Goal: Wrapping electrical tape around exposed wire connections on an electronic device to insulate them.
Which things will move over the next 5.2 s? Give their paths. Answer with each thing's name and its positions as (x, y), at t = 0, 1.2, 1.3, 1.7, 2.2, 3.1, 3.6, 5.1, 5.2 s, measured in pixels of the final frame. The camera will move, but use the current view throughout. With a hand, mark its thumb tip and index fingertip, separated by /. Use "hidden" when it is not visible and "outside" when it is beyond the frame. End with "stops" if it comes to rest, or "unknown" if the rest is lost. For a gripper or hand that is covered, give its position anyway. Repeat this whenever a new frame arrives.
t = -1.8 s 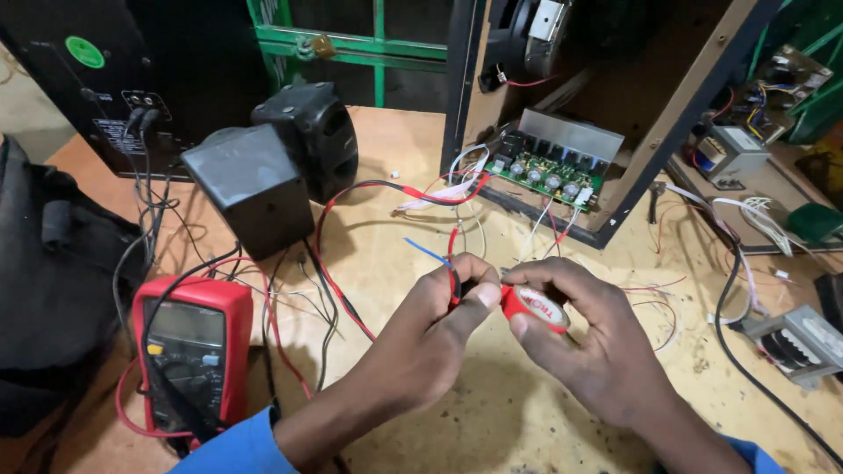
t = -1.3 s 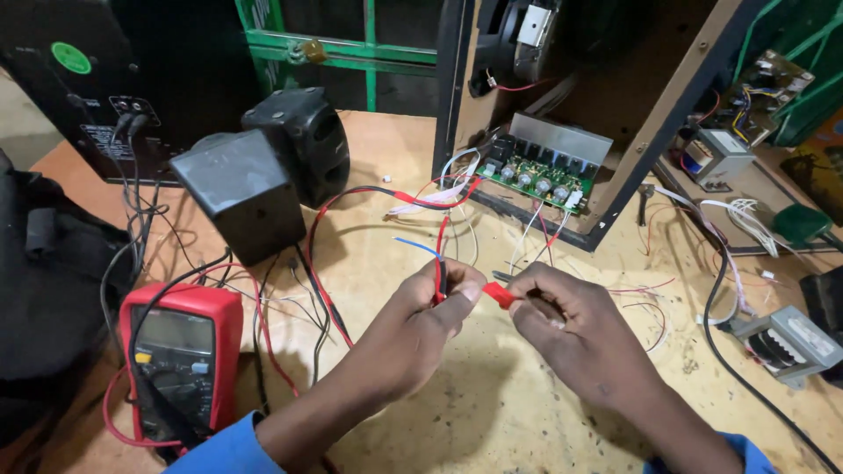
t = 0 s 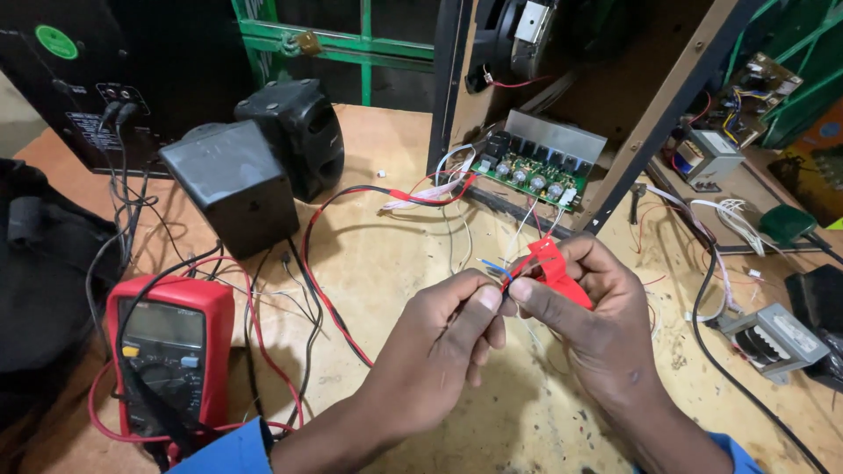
red electrical tape roll: (564, 283) (575, 279) (574, 280) (573, 278) (573, 279) (569, 281) (573, 280) (562, 301) (572, 295)
red, black and blue wire bundle: (507, 280) (510, 285) (509, 285) (508, 285) (511, 286) (509, 293) (514, 299) (500, 305) (501, 300)
left hand: (494, 289)/(515, 320) (497, 295)/(517, 326) (497, 295)/(515, 324) (498, 296)/(515, 326) (498, 298)/(514, 310) (499, 313)/(505, 317) (510, 314)/(524, 308) (483, 316)/(499, 322) (483, 313)/(499, 322)
right hand: (516, 292)/(541, 275) (533, 281)/(553, 269) (527, 286)/(546, 274) (525, 286)/(549, 275) (531, 286)/(554, 280) (522, 292)/(545, 280) (527, 290)/(554, 280) (519, 292)/(550, 294) (524, 284)/(551, 283)

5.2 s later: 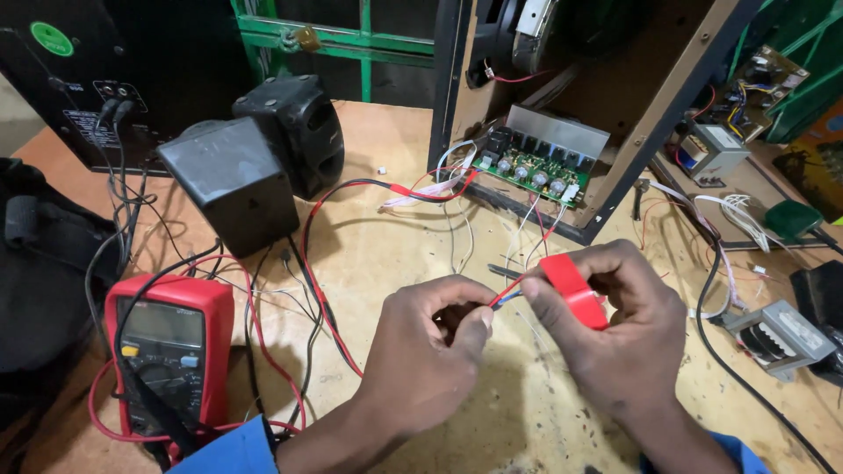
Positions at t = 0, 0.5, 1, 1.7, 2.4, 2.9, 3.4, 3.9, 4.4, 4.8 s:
red electrical tape roll: (576, 292) (589, 267) (609, 268) (605, 272) (509, 304) (518, 307) (536, 315) (539, 317) (525, 308) (514, 301)
red, black and blue wire bundle: (503, 298) (516, 304) (524, 308) (527, 317) (491, 270) (499, 282) stops
left hand: (485, 311)/(502, 320) (490, 320)/(512, 316) (499, 324)/(512, 322) (506, 332)/(514, 341) (478, 287)/(484, 289) (480, 292)/(499, 294) (475, 296)/(500, 295) (476, 291)/(495, 296) (476, 288)/(488, 287) (480, 293)/(490, 307)
right hand: (527, 282)/(554, 280) (541, 277)/(563, 265) (558, 277)/(591, 271) (552, 277)/(585, 262) (511, 305)/(498, 314) (501, 297)/(498, 311) (500, 296)/(500, 315) (497, 295)/(506, 318) (497, 294)/(493, 301) (498, 294)/(497, 307)

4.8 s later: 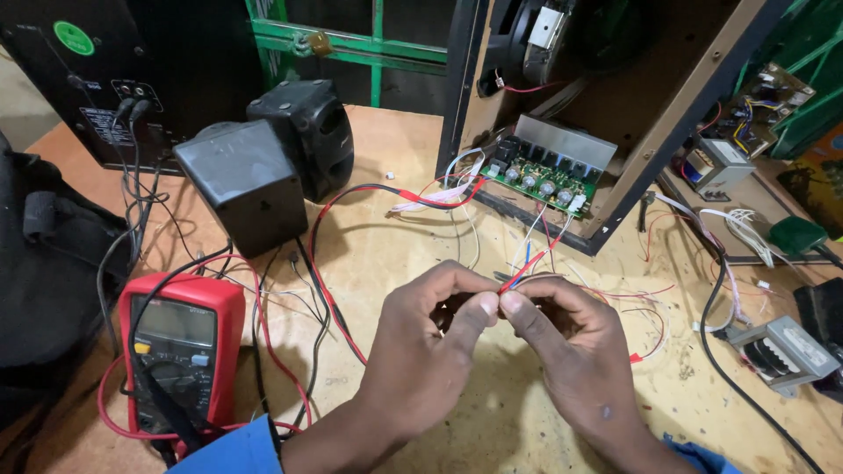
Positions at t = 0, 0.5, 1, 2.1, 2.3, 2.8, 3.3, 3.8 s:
red electrical tape roll: (522, 305) (509, 296) (497, 279) (494, 295) (499, 292) (500, 307) (508, 316) (516, 337)
red, black and blue wire bundle: (510, 283) (508, 296) (512, 294) (503, 335) (491, 337) (511, 272) (510, 284) (513, 296)
left hand: (490, 296)/(499, 310) (486, 303)/(491, 315) (491, 309)/(470, 287) (492, 336)/(479, 295) (490, 325)/(469, 293) (471, 303)/(470, 315) (475, 303)/(478, 316) (488, 307)/(496, 324)
right hand: (507, 298)/(505, 311) (496, 312)/(486, 300) (502, 297)/(496, 260) (501, 316)/(491, 299) (496, 323)/(504, 320) (507, 352)/(489, 321) (501, 328)/(530, 341) (504, 313)/(495, 299)

